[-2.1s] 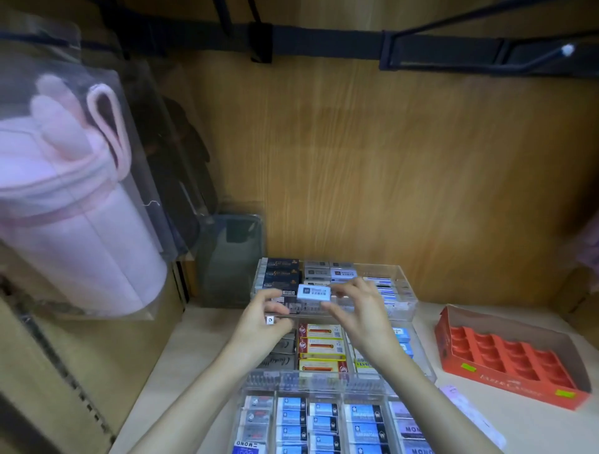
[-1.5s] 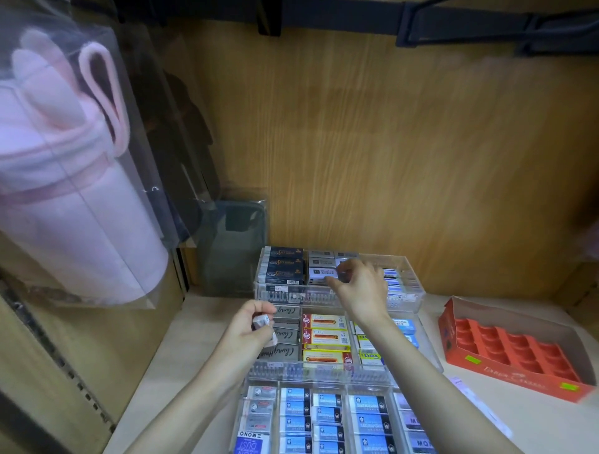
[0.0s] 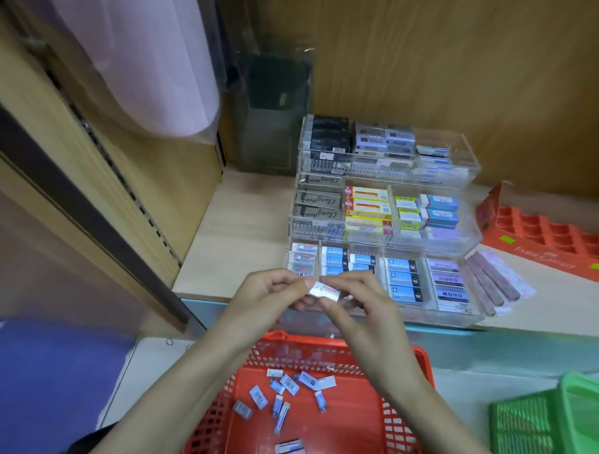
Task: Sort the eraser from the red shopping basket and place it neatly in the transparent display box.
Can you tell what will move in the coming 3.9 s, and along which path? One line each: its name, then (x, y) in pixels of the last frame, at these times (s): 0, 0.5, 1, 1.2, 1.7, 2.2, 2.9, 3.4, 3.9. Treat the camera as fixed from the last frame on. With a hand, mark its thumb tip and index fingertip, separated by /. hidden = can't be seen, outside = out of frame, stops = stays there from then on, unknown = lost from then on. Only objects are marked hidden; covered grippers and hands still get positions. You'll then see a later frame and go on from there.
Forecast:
small white wrapped eraser: (324, 291) (299, 246) (304, 244) stops
pale blue eraser with black logo: (308, 380) (308, 380) (308, 380) (308, 380) (308, 380) (308, 380) (298, 383) (325, 386) (319, 387)
white MONO eraser: (327, 382) (327, 382) (327, 382) (327, 382) (327, 382) (327, 382) (327, 380) (320, 395) hidden
pale blue eraser with barcode: (258, 397) (258, 397) (258, 397) (258, 397) (258, 397) (259, 401) (264, 402) (263, 412) (267, 414)
grey eraser with barcode: (242, 409) (242, 409) (242, 409) (242, 409) (242, 409) hidden hidden (253, 412) (257, 414)
left hand: (313, 280)/(318, 290) (307, 288)/(294, 259) (309, 292)/(296, 246) (301, 287)/(304, 265) (309, 292)/(302, 260) (262, 409)/(258, 401) (272, 411)/(266, 393) (269, 416)/(246, 401) (275, 420)/(258, 416)
right hand: (318, 297)/(313, 284) (307, 251)/(309, 254) (316, 249)/(314, 238) (356, 289)/(349, 272) (374, 381)/(366, 363) (329, 419)/(328, 396) (297, 389)/(305, 374) (325, 395)/(331, 388) (324, 393)/(327, 384)

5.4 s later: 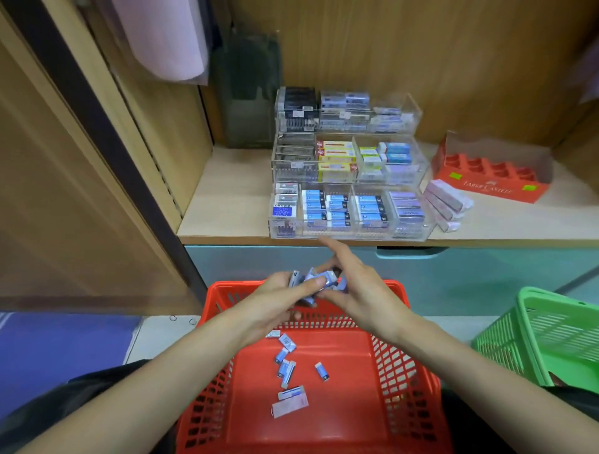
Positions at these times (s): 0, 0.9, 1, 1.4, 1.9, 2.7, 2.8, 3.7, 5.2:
pale blue eraser with black logo: (341, 284) (367, 248) (372, 240) (366, 195) (347, 137) (361, 93) (360, 93) hidden hidden
white MONO eraser: (327, 278) (335, 232) (339, 232) (330, 201) (308, 150) (322, 105) (322, 104) (368, 151) (403, 188)
small blue and black eraser: hidden (324, 223) (329, 224) (318, 197) (294, 155) (310, 109) (310, 107) (319, 151) (357, 199)
pale blue eraser with barcode: (308, 292) (313, 231) (318, 232) (312, 201) (289, 145) (306, 87) (307, 87) (314, 112) (356, 176)
grey eraser with barcode: (294, 280) (302, 216) (308, 215) (301, 196) (275, 130) (294, 78) (296, 72) (303, 101) (351, 162)
left hand: (329, 279)/(328, 287) (324, 225)/(325, 231) (329, 224)/(329, 232) (321, 198)/(315, 206) (297, 162)/(299, 160) (313, 110)/(312, 109) (313, 109)/(313, 108) (320, 144)/(325, 141) (358, 195)/(359, 194)
right hand: (314, 287)/(314, 235) (353, 236)/(366, 232) (361, 226)/(373, 227) (366, 218)/(369, 201) (349, 173)/(355, 158) (361, 104)/(367, 106) (362, 101)/(368, 101) (372, 145)/(369, 134) (387, 190)/(379, 187)

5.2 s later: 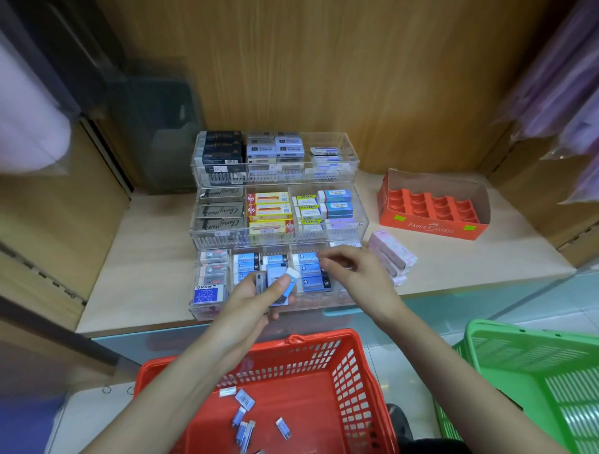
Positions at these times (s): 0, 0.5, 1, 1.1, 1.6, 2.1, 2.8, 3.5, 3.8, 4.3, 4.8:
small blue and black eraser: (288, 282) (290, 283) (282, 308) (279, 308) (279, 286) (277, 275) hidden hidden hidden hidden hidden
pale blue eraser with barcode: (276, 281) (259, 295) (246, 306) (244, 308) (224, 301) (219, 300) (245, 307) (259, 297) (268, 280) (295, 164) (261, 133)
grey eraser with barcode: (260, 282) (240, 287) (226, 302) (224, 303) (204, 299) (196, 297) (208, 314) (210, 304) (224, 285) (233, 215) (225, 214)
left hand: (289, 277)/(291, 274) (275, 277)/(274, 281) (269, 302)/(267, 305) (267, 303)/(267, 305) (243, 295)/(238, 296) (236, 293)/(232, 291) (245, 309)/(244, 313) (242, 291)/(247, 297) (252, 276)/(258, 280) (251, 225)/(247, 199) (239, 226)/(235, 204)
right hand: (324, 262)/(316, 257) (299, 273)/(288, 264) (275, 297)/(276, 302) (271, 296)/(273, 299) (278, 293)/(281, 285) (279, 287)/(284, 284) (247, 330)/(252, 299) (257, 304)/(261, 283) (270, 289)/(273, 271) (299, 171)/(299, 162) (266, 132)/(264, 130)

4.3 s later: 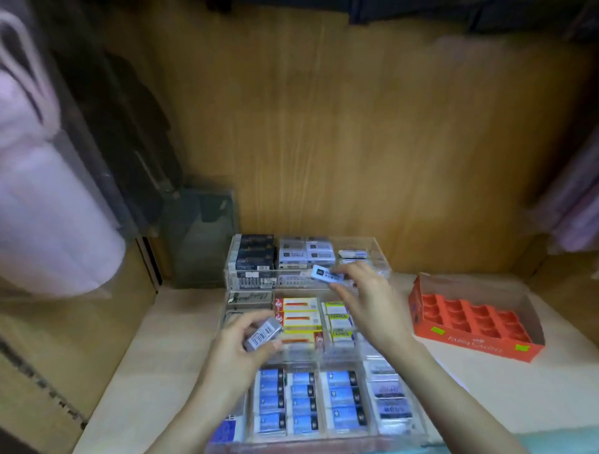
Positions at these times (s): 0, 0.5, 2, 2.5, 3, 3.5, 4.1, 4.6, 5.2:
pale blue eraser with barcode: (328, 275) (292, 238) stops
grey eraser with barcode: (263, 334) (252, 326) (298, 251) (293, 255) (290, 256) hidden hidden hidden hidden
left hand: (280, 343)/(278, 314) (265, 337)/(264, 313) (271, 277)/(259, 248) (268, 280)/(258, 258) (262, 293)/(266, 271) outside outside outside outside
right hand: (332, 283)/(331, 272) (298, 237)/(295, 234) (309, 251)/(312, 241) (303, 242)/(311, 239) (313, 296)/(306, 289) outside outside outside outside

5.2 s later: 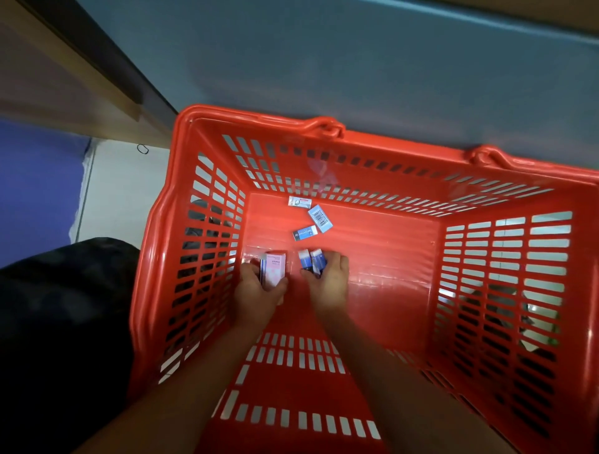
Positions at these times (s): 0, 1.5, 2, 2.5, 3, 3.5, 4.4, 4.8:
slim blue and white eraser: (317, 261) outside hidden hidden hidden hidden hidden hidden

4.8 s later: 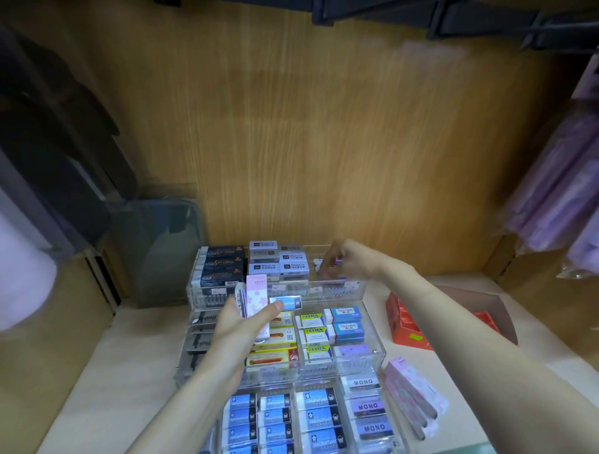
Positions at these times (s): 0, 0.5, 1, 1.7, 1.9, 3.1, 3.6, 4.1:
long pink eraser: (257, 303) (266, 315) (195, 414) (188, 442) (188, 443) outside (473, 401) (446, 425)
slim blue and white eraser: (241, 299) (249, 308) (179, 405) (170, 433) (170, 433) outside (299, 450) (326, 452)
small blue and black eraser: (286, 303) (299, 314) (273, 411) (269, 401) (274, 439) hidden hidden hidden
left hand: (289, 297)/(262, 283) (298, 305)/(269, 286) (227, 402)/(221, 381) (211, 428)/(214, 407) (208, 428)/(212, 405) (227, 429)/(239, 443) outside/(305, 438) outside/(325, 428)
right hand: (326, 273)/(321, 276) (304, 322)/(299, 307) (280, 425)/(279, 406) (283, 420)/(286, 415) (282, 438)/(285, 427) (277, 416)/(268, 419) (462, 371)/(460, 368) (451, 399)/(436, 387)

